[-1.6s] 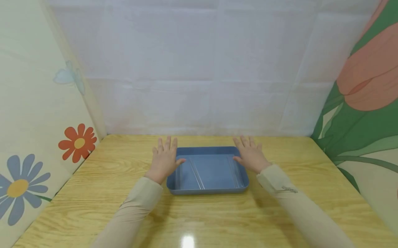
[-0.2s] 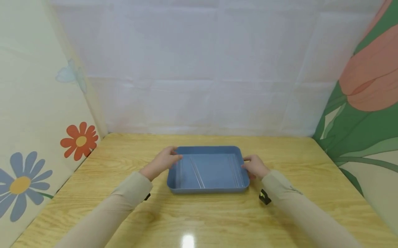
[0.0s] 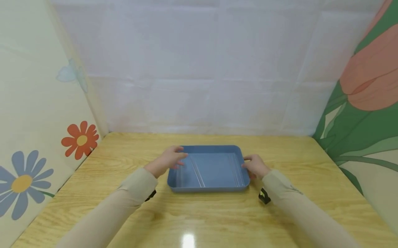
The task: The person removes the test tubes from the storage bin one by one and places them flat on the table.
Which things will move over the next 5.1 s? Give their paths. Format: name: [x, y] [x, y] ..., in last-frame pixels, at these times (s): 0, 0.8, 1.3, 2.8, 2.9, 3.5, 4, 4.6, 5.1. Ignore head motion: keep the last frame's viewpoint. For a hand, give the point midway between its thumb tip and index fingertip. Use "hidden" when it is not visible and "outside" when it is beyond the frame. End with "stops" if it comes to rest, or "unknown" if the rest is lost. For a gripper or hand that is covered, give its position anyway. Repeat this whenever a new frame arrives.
left hand: [178, 152] [194, 156] [201, 158] [221, 155] [221, 155] [226, 156] [226, 159] [230, 163] [233, 169]

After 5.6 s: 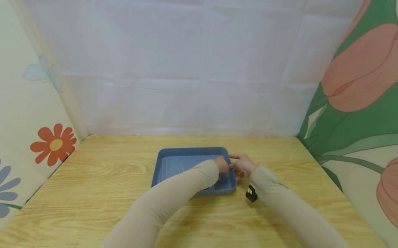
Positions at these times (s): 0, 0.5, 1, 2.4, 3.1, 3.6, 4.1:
clear glass test tube: [223, 174] [218, 173] [217, 168] [202, 165] [191, 164] [185, 163] [179, 164]
left hand: [217, 171] [216, 171] [213, 164] [199, 157] [186, 155] [180, 155] [173, 156]

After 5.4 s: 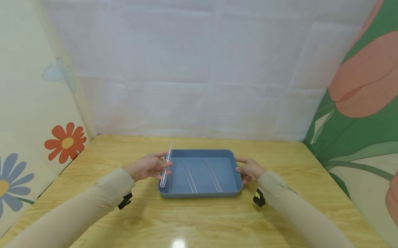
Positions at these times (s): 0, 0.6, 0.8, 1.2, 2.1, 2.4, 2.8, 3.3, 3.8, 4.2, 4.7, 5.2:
clear glass test tube: [167, 165] [159, 166] [155, 167] [153, 168] [146, 169] [144, 169] [143, 171] [145, 173] [147, 173] [148, 174] [147, 174] [145, 174]
left hand: [162, 158] [154, 159] [151, 160] [149, 161] [143, 163] [141, 163] [139, 165] [141, 167] stops

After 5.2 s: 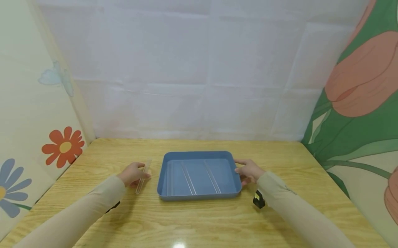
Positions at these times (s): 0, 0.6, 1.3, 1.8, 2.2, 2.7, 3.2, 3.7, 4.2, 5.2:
left hand: [140, 171] [135, 171] [135, 165] [146, 164] [152, 164] [161, 165] [172, 167] [177, 167] [181, 167] [194, 169]

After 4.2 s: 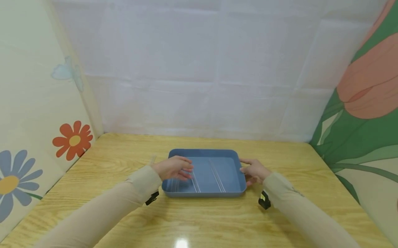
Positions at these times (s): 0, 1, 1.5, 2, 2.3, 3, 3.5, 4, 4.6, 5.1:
clear glass test tube: [218, 176] [218, 176] [218, 176] [218, 176] [218, 176] [218, 176] [214, 176] [212, 173] [210, 171] [208, 169]
left hand: [186, 164] [199, 167] [202, 167] [204, 165] [207, 165] [211, 172] [207, 174] [207, 165] [203, 158] [202, 157]

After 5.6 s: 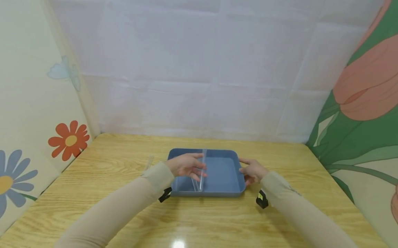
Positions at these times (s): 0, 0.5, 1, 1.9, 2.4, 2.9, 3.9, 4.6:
clear glass test tube: [203, 171] [196, 170] [193, 170] [179, 171] [173, 170] [168, 169] [151, 168] [143, 169]
left hand: [197, 159] [190, 157] [188, 158] [175, 158] [169, 159] [164, 158] [149, 155] [141, 158]

